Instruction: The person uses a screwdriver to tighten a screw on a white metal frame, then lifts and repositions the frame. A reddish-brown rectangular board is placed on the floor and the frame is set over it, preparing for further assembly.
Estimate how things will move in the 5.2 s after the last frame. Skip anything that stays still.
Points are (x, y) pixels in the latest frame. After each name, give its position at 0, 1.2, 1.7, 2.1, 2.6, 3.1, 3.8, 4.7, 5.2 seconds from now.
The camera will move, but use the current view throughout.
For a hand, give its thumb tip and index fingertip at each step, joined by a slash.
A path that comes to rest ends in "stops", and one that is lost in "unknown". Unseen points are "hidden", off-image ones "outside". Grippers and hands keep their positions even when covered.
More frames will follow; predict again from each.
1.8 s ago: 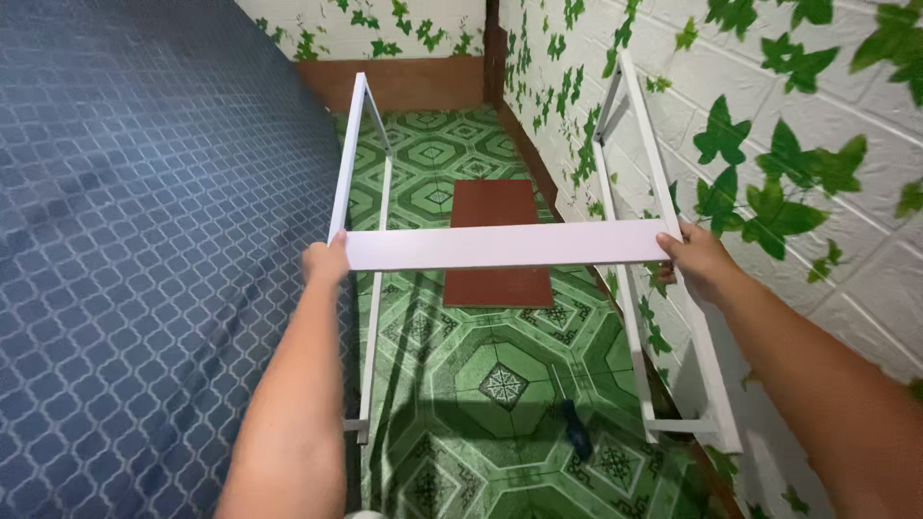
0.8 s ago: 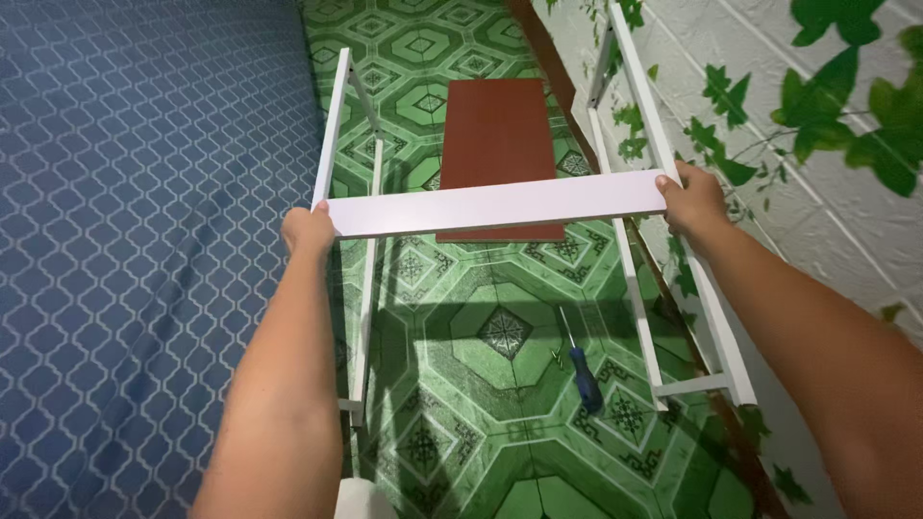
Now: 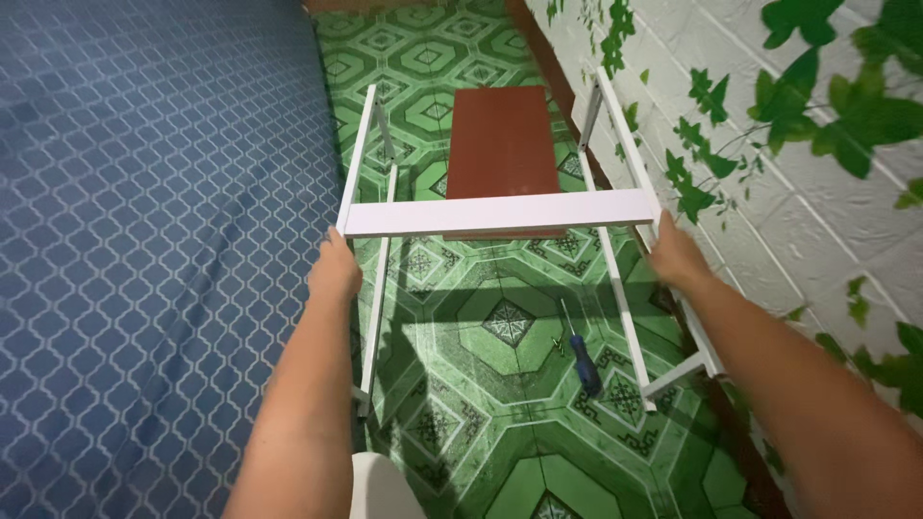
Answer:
white metal frame with wooden crossbar: (499, 213) (509, 112) (507, 77) (511, 60) (499, 50) (500, 40) (494, 20) outside (494, 25)
left hand: (345, 265)/(327, 230) (255, 75)/(262, 108) outside/(209, 19) (189, 53)/outside (211, 27)/(243, 70) (228, 15)/outside outside (213, 3)/outside outside
right hand: (646, 249)/(666, 216) (791, 140)/(771, 101) (861, 31)/outside outside outside outside (845, 53)/outside outside outside

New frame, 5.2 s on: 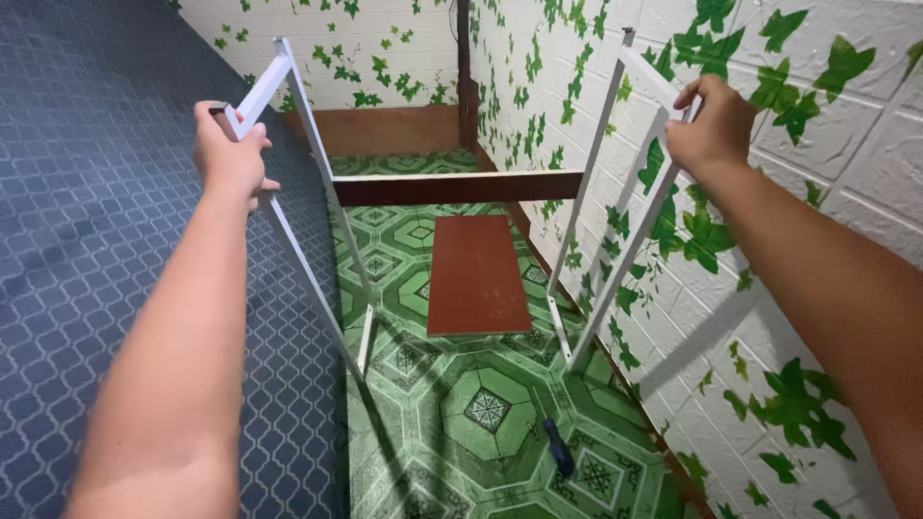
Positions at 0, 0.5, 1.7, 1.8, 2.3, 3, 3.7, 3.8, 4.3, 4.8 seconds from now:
white metal frame with wooden crossbar: (459, 189) (469, 209) stops
left hand: (259, 130)/(237, 118) (277, 172)/(252, 148) (323, 271)/(305, 266) (315, 258)/(290, 246) (302, 237)/(279, 219) (304, 242)/(272, 215) (317, 264)/(286, 241) (316, 269)/(286, 248) (315, 271)/(287, 249) (328, 306)/(299, 286)
right hand: (669, 123)/(682, 109) (669, 122)/(714, 67) (646, 196)/(686, 176) (653, 176)/(687, 161) (659, 174)/(695, 154) (663, 174)/(708, 145) (665, 179)/(706, 144) (663, 174)/(708, 141) (662, 174)/(706, 144) (638, 249)/(678, 222)

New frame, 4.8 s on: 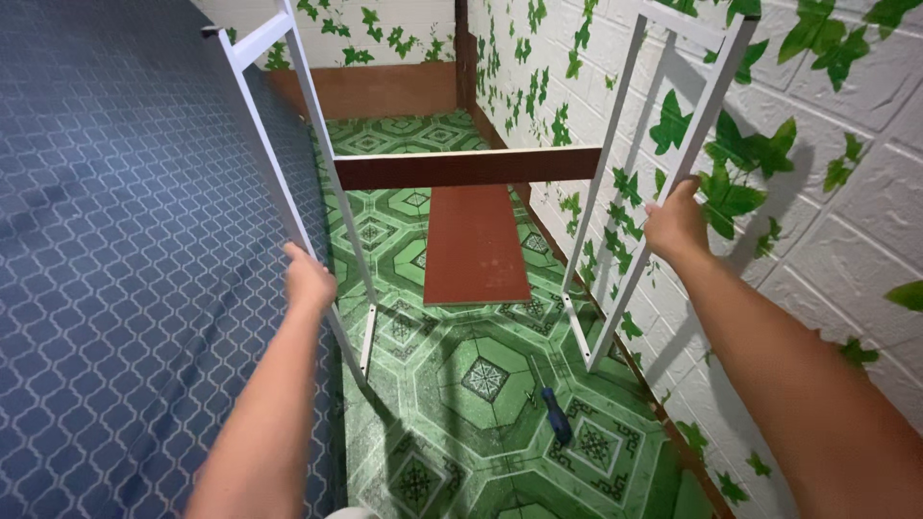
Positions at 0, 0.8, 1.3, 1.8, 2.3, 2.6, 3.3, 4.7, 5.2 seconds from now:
white metal frame with wooden crossbar: (469, 169) (481, 173) (487, 167) (488, 169) (487, 171) (487, 171) (486, 167) (482, 173) (482, 173)
left hand: (321, 269)/(289, 248) (358, 288)/(318, 267) (348, 282)/(321, 261) (347, 282)/(320, 258) (341, 277)/(318, 259) (361, 244)/(291, 204) (310, 189)/(261, 147) (456, 315)/(451, 275) (459, 335)/(438, 295)
right hand: (651, 208)/(695, 179) (686, 202)/(715, 183) (687, 207)/(709, 195) (684, 213)/(705, 204) (684, 222)/(700, 215) (658, 244)/(718, 208) (700, 170)/(740, 141) (495, 310)/(510, 276) (494, 306)/(519, 284)

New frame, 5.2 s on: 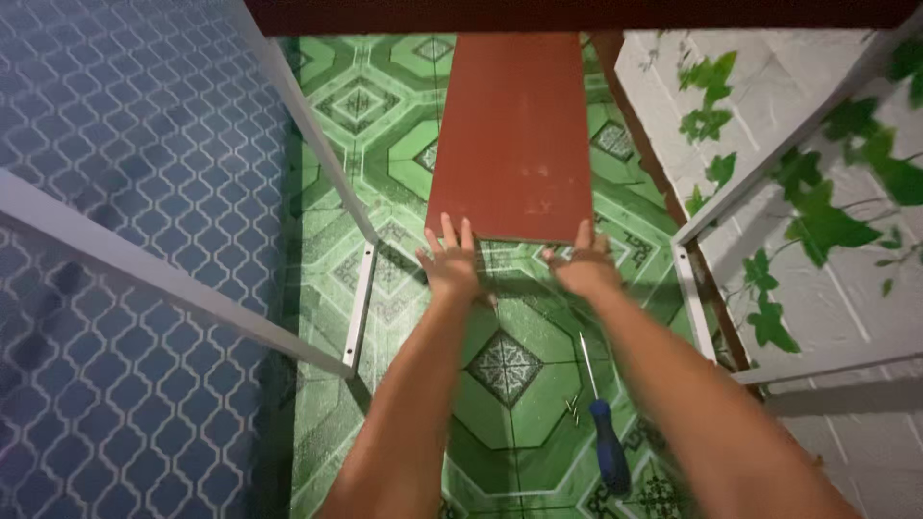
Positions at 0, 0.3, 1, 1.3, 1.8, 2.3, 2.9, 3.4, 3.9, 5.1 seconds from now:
reddish-brown rectangular board: (513, 123) (513, 123) (512, 127) (513, 132) (517, 150) (535, 221) (547, 311) (501, 355) (508, 354) (543, 397)
left hand: (487, 289)/(462, 226) (490, 288)/(459, 211) (466, 227)/(429, 218) (452, 221)/(436, 230) (463, 270)/(434, 271) (470, 349)/(437, 340) (474, 411)/(455, 423) (458, 410)/(446, 394) (476, 421)/(469, 405) (521, 478)/(513, 472)
right hand: (546, 256)/(591, 224) (548, 244)/(586, 220) (579, 239)/(595, 236) (600, 225)/(591, 233) (599, 259)/(602, 257) (627, 330)/(623, 338) (637, 400)/(633, 417) (564, 440)/(568, 452) (578, 436)/(588, 445) (634, 478)/(638, 441)

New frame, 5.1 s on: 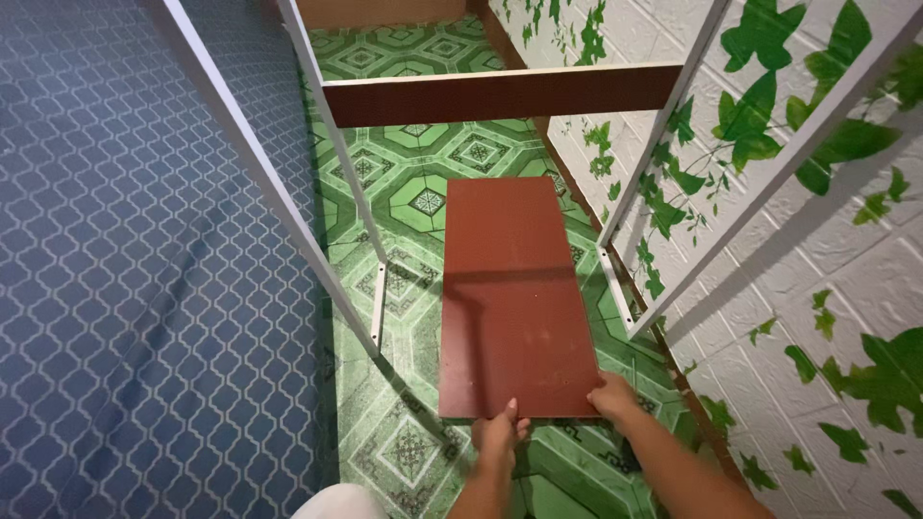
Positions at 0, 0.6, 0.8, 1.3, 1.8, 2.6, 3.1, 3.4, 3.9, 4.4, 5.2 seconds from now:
reddish-brown rectangular board: (512, 285) (519, 296) (517, 300) (505, 281) (495, 267) (493, 229) (491, 222) (488, 252) (488, 258) stops
left hand: (512, 401)/(506, 404) (528, 417)/(517, 418) (531, 414)/(527, 420) (514, 400)/(514, 405) (455, 374)/(463, 376) (436, 317)/(448, 318) (446, 315)/(456, 313) (452, 357)/(458, 359) (447, 368)/(463, 373) (446, 364)/(457, 370) (443, 366)/(455, 369)
right hand: (594, 395)/(595, 374) (608, 403)/(609, 371) (613, 400)/(608, 372) (595, 373)/(597, 348) (581, 350)/(581, 342) (517, 369)/(542, 375) (534, 374)/(533, 346) (555, 381)/(556, 360) (593, 395)/(602, 365) (543, 380)/(563, 357) (587, 370)/(587, 354)

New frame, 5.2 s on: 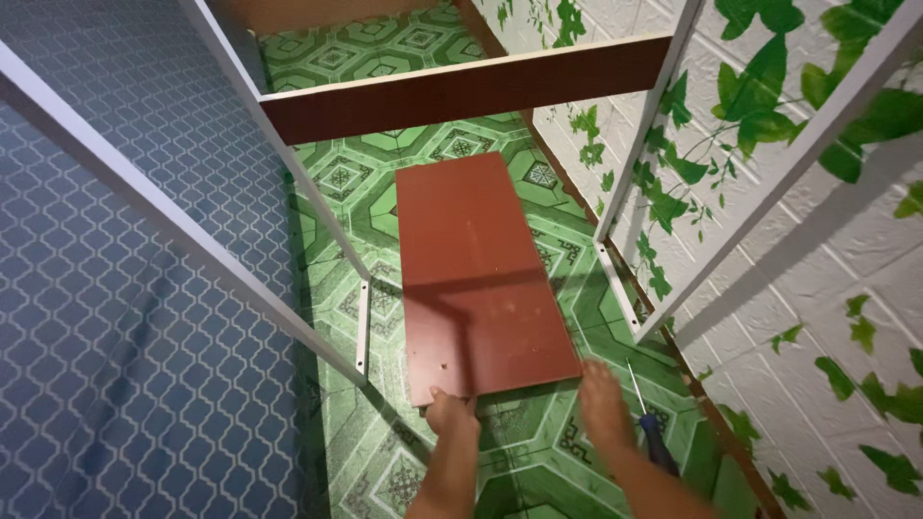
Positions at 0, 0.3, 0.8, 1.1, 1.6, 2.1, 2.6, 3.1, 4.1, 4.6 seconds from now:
white metal frame with wooden crossbar: (466, 91) (466, 91) (466, 91) (466, 91) (466, 91) (466, 91) (466, 91) (479, 94) (513, 109) (474, 108)
reddish-brown rectangular board: (473, 268) (477, 286) (479, 290) (474, 291) (486, 298) (496, 449) stops
left hand: (432, 389)/(446, 389) (452, 404)/(461, 403) (466, 389)/(463, 391) (455, 400)/(441, 393) (476, 399)/(474, 392) (393, 302)/(305, 302) (303, 236)/(169, 227) (227, 193)/(211, 194) (375, 121)/(283, 88) outside
right hand: (587, 382)/(587, 364) (598, 379)/(599, 365) (565, 396)/(585, 372) (568, 390)/(588, 370) (584, 387)/(593, 373) (677, 278)/(743, 238) (728, 203)/(844, 150) (790, 160)/(829, 133) (778, 195)/(804, 142) (746, 164)/(741, 106)

